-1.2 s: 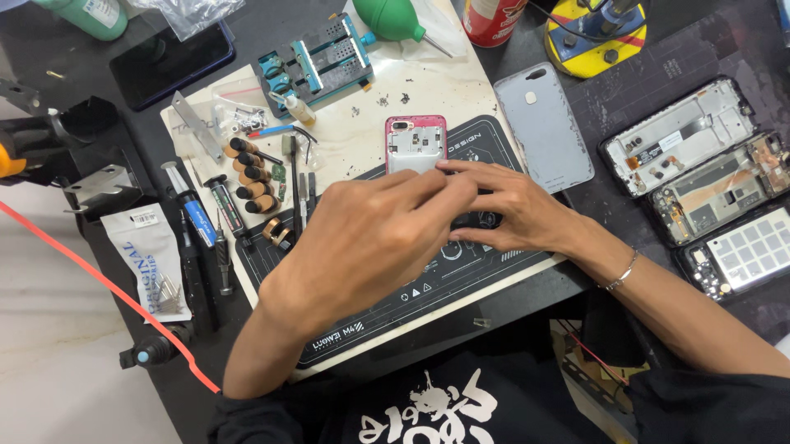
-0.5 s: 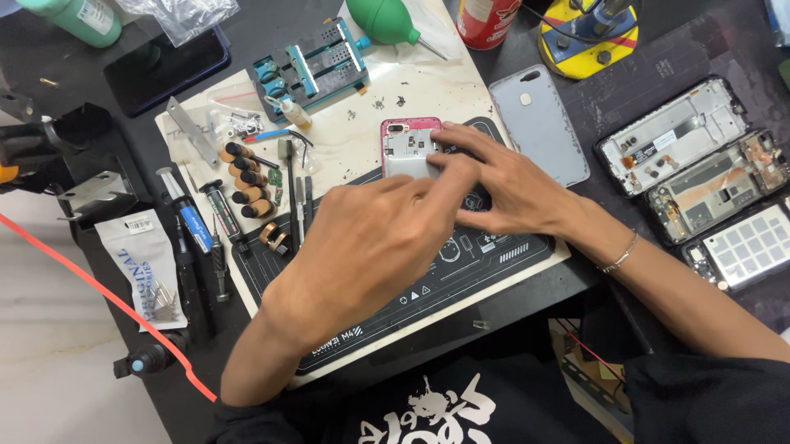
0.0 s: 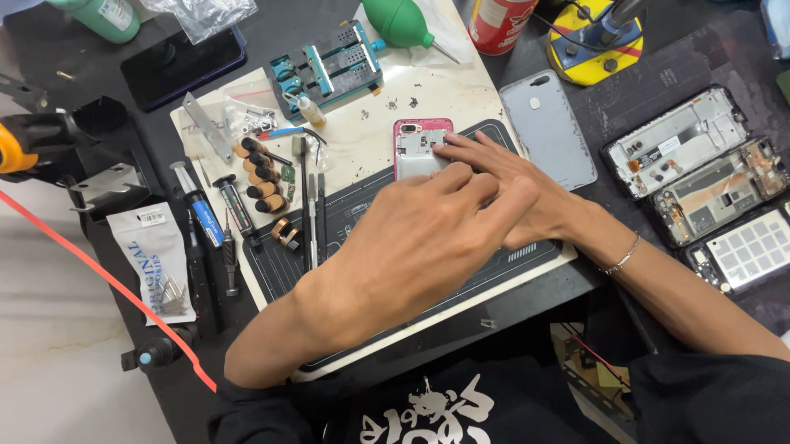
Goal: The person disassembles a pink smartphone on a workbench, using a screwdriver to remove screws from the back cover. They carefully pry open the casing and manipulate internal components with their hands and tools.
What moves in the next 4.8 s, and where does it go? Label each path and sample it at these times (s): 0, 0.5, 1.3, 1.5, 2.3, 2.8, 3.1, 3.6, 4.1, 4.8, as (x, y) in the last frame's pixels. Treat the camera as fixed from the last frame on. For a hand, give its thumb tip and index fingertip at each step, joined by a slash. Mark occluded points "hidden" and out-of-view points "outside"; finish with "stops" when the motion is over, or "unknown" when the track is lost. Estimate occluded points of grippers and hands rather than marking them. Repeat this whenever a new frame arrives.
left hand: (483, 227)/(492, 196) (482, 228)/(487, 199) (480, 222)/(497, 176) (486, 213)/(493, 164) (471, 212)/(480, 194) (472, 202)/(476, 175) (471, 199)/(477, 170) (472, 201)/(479, 163) (472, 204)/(477, 167) (470, 204)/(473, 167)
right hand: (474, 235)/(451, 183) (473, 234)/(451, 187) (466, 240)/(447, 180) (463, 238)/(447, 168) (461, 242)/(445, 175) (458, 246)/(443, 167) stops

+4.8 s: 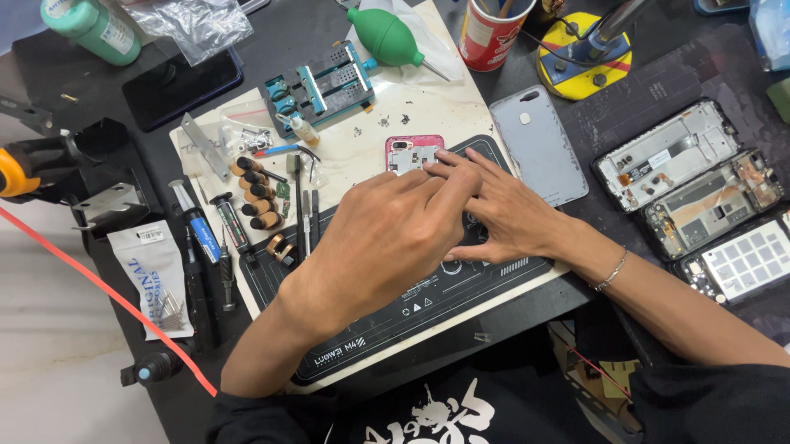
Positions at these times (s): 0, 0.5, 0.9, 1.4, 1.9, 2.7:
left hand: (454, 223)/(454, 187) (452, 219)/(452, 188) (451, 219)/(452, 189) (451, 227)/(458, 192) (388, 178)/(394, 154) (271, 166)/(263, 159)
right hand: (446, 263)/(433, 186) (446, 263)/(433, 186) (446, 263)/(432, 187) (446, 263)/(429, 182) (446, 266)/(426, 191) (441, 244)/(430, 180)

